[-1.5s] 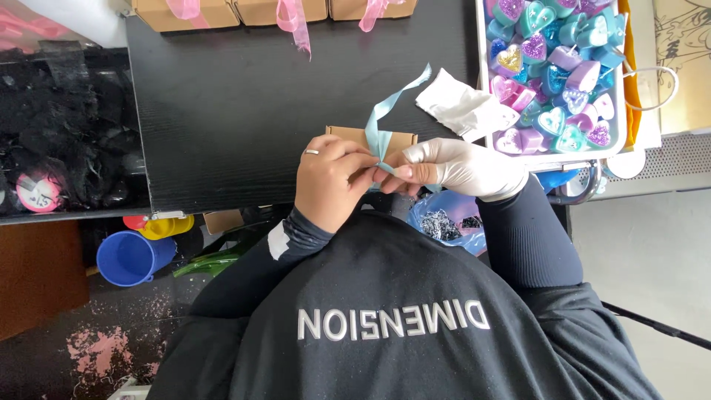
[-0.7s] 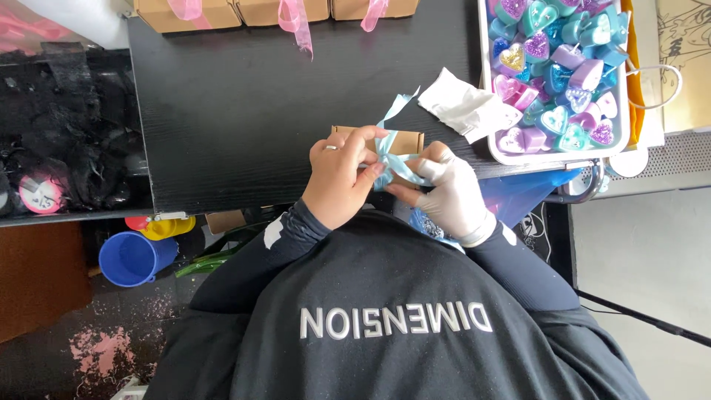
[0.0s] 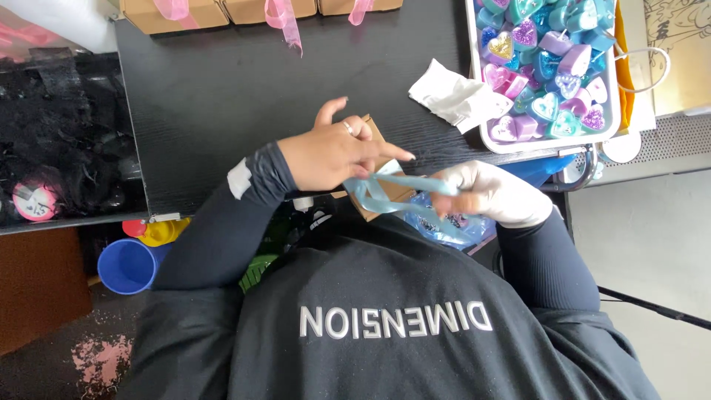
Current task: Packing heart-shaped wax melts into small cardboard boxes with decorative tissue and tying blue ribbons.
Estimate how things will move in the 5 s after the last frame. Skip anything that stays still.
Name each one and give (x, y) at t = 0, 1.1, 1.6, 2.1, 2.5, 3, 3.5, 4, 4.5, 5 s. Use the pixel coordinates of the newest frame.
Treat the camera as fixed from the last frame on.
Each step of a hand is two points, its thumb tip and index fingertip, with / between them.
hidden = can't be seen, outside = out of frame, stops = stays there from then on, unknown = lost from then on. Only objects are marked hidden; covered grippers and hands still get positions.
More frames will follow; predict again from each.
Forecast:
small brown cardboard box: (372, 167) (367, 163) (364, 159) (370, 157) (369, 149) (362, 130) (357, 126) stops
light blue satin ribbon: (383, 189) (360, 169) (359, 167) (363, 165) (358, 158) (348, 138) (343, 133) stops
left hand: (371, 173)/(408, 160) (342, 190)/(329, 201) (328, 190)/(317, 200) (333, 186)/(319, 194) (340, 171)/(326, 171) (328, 161)/(311, 167) (305, 155)/(291, 156) (301, 167)/(299, 175) (327, 172)/(319, 162) (291, 144)/(280, 137)
right hand: (436, 211)/(442, 217) (414, 164)/(380, 159) (412, 167)/(384, 154) (383, 188)/(367, 166) (374, 181)/(361, 160) (366, 169)/(353, 140) (361, 163)/(348, 134) stops

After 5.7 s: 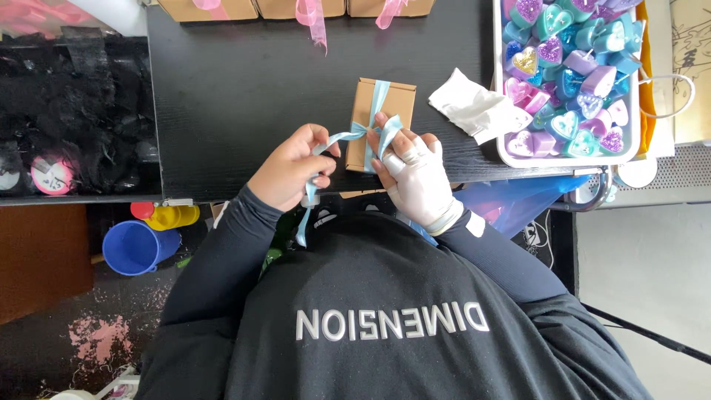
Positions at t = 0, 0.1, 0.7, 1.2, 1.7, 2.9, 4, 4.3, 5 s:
small brown cardboard box: (380, 126) (381, 127) (381, 128) (378, 129) (376, 148) (383, 146) (387, 154) stops
light blue satin ribbon: (367, 131) (367, 132) (367, 134) (375, 129) (378, 150) (390, 151) (384, 165) stops
left hand: (330, 161)/(326, 148) (324, 153)/(331, 148) (334, 157)/(341, 151) (368, 135)/(365, 122) (372, 160)/(366, 159) (382, 164)/(388, 111) (380, 166)/(392, 163) (386, 166)/(386, 137) (374, 174)/(370, 136)
right hand: (381, 164)/(371, 137) (380, 165)/(370, 136) (381, 166)/(372, 138) (385, 166)/(372, 142) (404, 157)/(384, 140) (417, 138)/(408, 147) (396, 160)/(414, 159) (394, 168)/(416, 166) (404, 162)/(414, 163)

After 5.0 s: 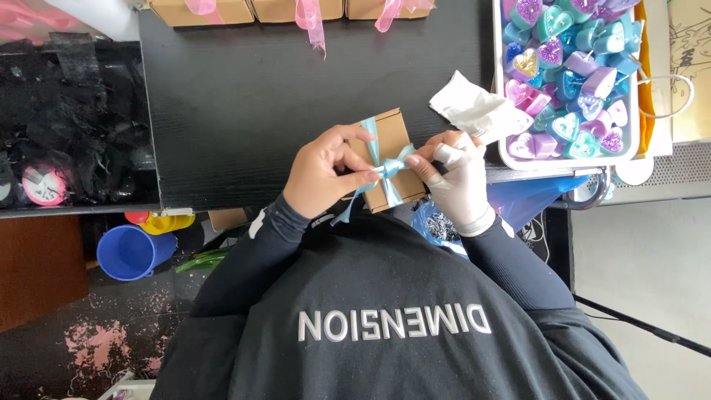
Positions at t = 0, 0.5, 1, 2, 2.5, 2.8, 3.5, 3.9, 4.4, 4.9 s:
small brown cardboard box: (387, 160) (395, 160) (399, 159) (374, 154) (291, 83) (222, 57) (226, 31) stops
light blue satin ribbon: (388, 169) (391, 171) (396, 170) (382, 167) (302, 92) (227, 65) (229, 35) stops
left hand: (375, 175)/(370, 138) (345, 179)/(325, 155) (350, 183)/(337, 156) (302, 162)/(293, 148) (276, 168)/(267, 168) (275, 168)/(266, 170) (286, 170)/(282, 170) (343, 220)/(341, 217) (347, 158)/(340, 148) (342, 150)/(336, 132)
right hand: (405, 163)/(414, 163) (433, 145)/(438, 157) (419, 160)/(431, 157) (380, 203)/(373, 119) (304, 127)/(285, 36) (240, 100)/(212, 15) (280, 114)/(260, 28) (422, 206)/(423, 200) (410, 158)/(443, 157) (401, 176)/(419, 153)

